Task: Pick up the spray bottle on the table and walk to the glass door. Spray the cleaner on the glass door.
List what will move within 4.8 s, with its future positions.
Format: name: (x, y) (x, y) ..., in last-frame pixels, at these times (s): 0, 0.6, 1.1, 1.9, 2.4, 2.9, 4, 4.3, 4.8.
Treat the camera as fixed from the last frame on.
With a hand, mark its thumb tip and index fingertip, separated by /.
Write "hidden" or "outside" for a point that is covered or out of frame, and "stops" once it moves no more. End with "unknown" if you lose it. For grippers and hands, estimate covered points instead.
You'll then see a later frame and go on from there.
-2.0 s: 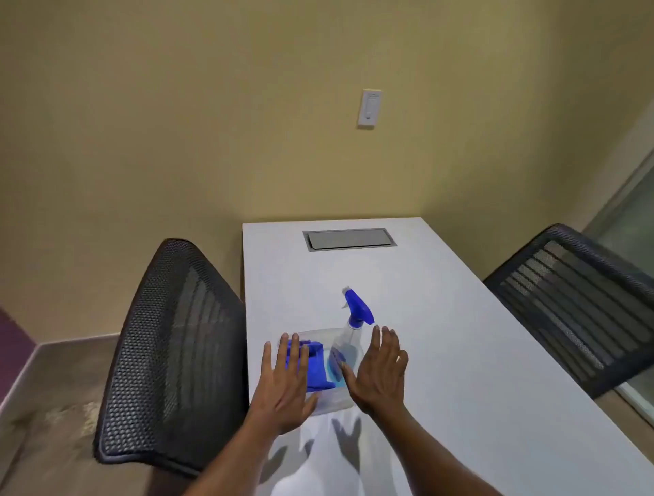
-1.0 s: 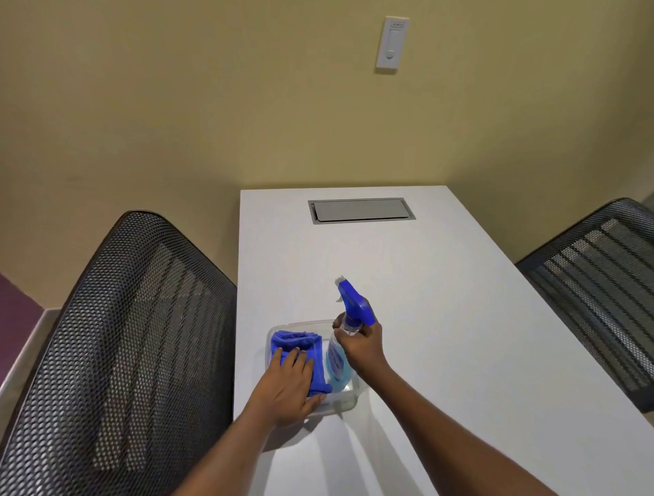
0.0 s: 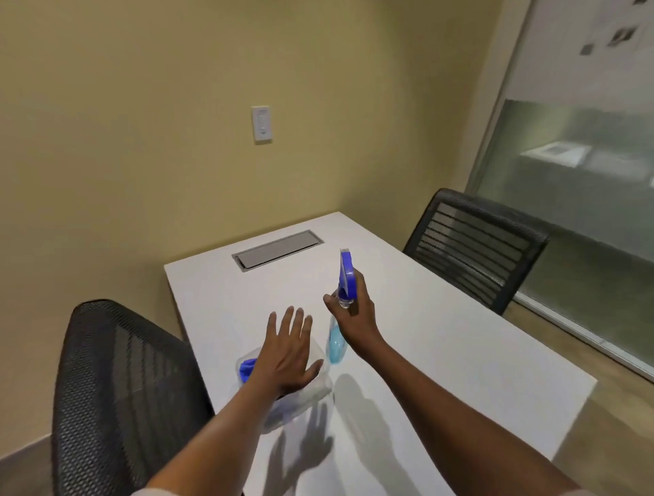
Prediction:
clear spray bottle with blue trigger head: (341, 312) (548, 389) outside hidden hidden hidden hidden hidden hidden
left hand: (320, 366)/(302, 332) (489, 416)/(469, 359) outside unknown
right hand: (324, 296)/(343, 271) (522, 353)/(569, 331) outside unknown

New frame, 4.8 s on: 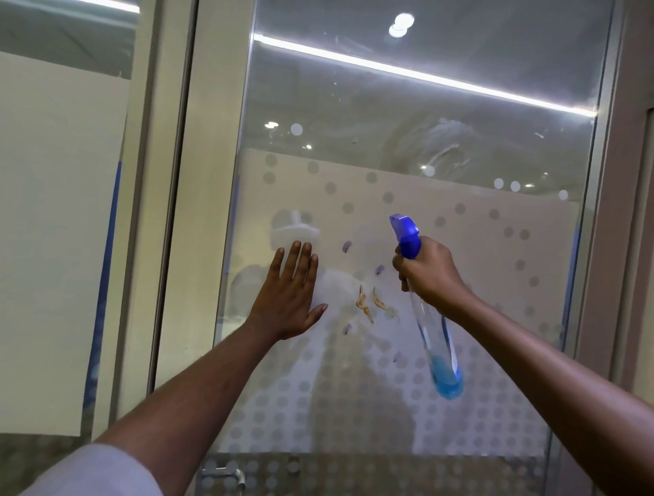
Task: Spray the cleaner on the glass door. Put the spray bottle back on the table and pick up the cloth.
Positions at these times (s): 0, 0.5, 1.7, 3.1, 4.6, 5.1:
clear spray bottle with blue trigger head: (426, 311) (468, 371) (360, 376) (249, 421) hidden hidden
left hand: (325, 298)/(309, 251) (326, 298)/(310, 251) (326, 301)/(310, 252) (192, 384)/(169, 309) unknown
right hand: (399, 262)/(400, 261) (445, 319)/(444, 322) (333, 311)/(342, 312) (224, 343)/(237, 356) unknown

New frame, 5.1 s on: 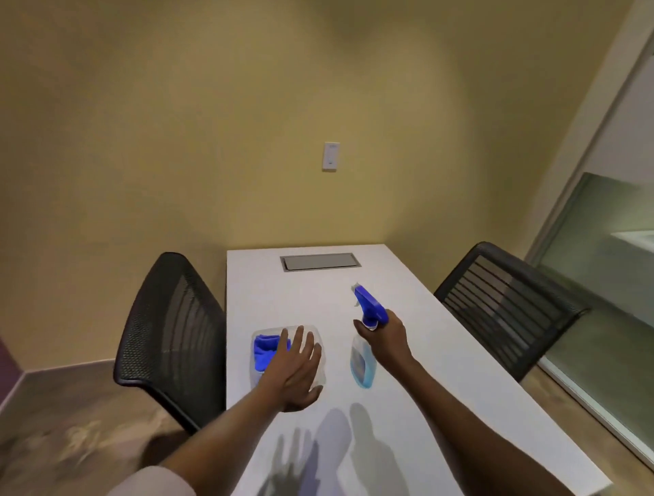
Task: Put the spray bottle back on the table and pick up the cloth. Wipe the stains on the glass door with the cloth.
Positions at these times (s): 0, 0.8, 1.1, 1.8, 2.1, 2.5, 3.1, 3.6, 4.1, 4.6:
clear spray bottle with blue trigger head: (365, 342) (345, 336) (346, 336) (346, 337) (346, 337) (346, 337) (346, 337) (346, 337) (346, 337) hidden
blue microfiber cloth: (268, 352) (268, 352) (268, 352) (268, 352) (275, 356) (277, 353) (297, 310) (361, 334) outside hidden
left hand: (320, 381)/(314, 343) (298, 366)/(284, 342) (296, 362)/(280, 342) (275, 354)/(260, 333) (273, 358)/(260, 336) (275, 357)/(262, 334) (288, 299)/(288, 307) (384, 319)/(376, 311) outside unknown
right hand: (354, 322)/(367, 316) (340, 320)/(348, 319) (335, 334)/(355, 325) (290, 349)/(293, 340) (278, 357)/(287, 352) (273, 353)/(277, 350) (291, 309)/(296, 305) (381, 314)/(366, 320) outside unknown

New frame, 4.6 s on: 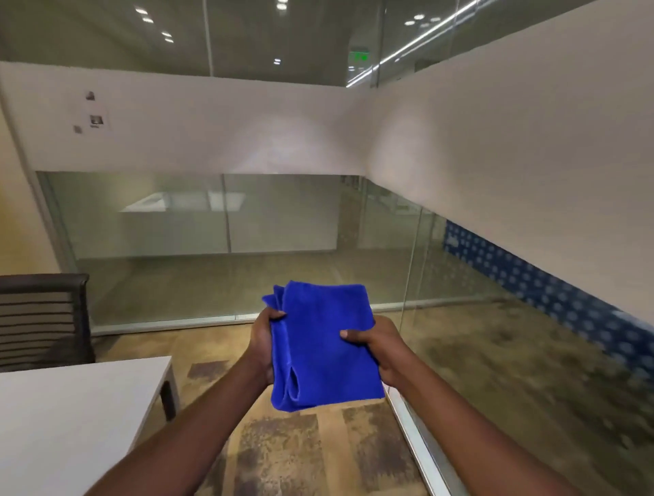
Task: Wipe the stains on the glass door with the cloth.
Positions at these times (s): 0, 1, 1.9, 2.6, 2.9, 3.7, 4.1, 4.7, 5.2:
blue microfiber cloth: (322, 346) outside hidden hidden hidden hidden hidden hidden hidden
left hand: (287, 317)/(308, 315) outside unknown
right hand: (337, 337)/(339, 325) outside unknown

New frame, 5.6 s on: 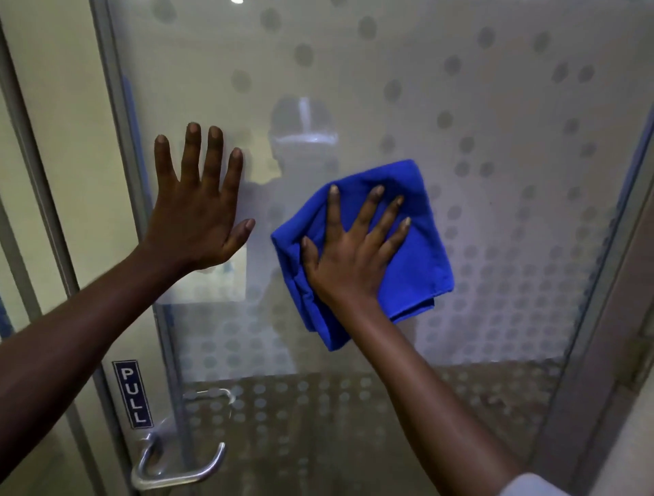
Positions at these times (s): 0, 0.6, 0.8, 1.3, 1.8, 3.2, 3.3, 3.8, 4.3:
blue microfiber cloth: (363, 253) (427, 357) (452, 340) (401, 182) (388, 243) (407, 229) (433, 212) (357, 284) (463, 226)
right hand: (306, 234)/(340, 187) (385, 329)/(425, 297) (418, 311)/(460, 284) (354, 146)/(401, 106) (329, 232)/(355, 177) (344, 216)/(374, 159) (378, 181)/(425, 133) (299, 276)/(321, 221) (417, 188)/(466, 148)

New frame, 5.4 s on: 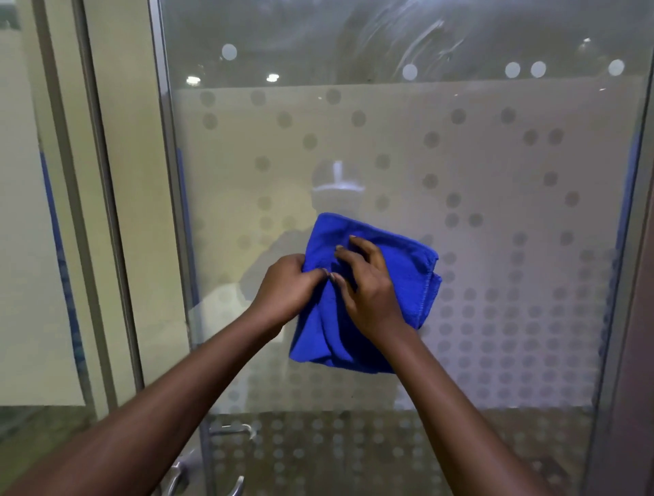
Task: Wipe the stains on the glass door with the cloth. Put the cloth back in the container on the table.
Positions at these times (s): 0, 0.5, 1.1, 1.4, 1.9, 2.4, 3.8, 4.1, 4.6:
blue microfiber cloth: (363, 295) (206, 350) outside hidden hidden hidden hidden hidden hidden
left hand: (325, 269)/(318, 283) (169, 292)/(164, 301) unknown
right hand: (337, 273)/(343, 254) (239, 321)/(290, 327) outside unknown

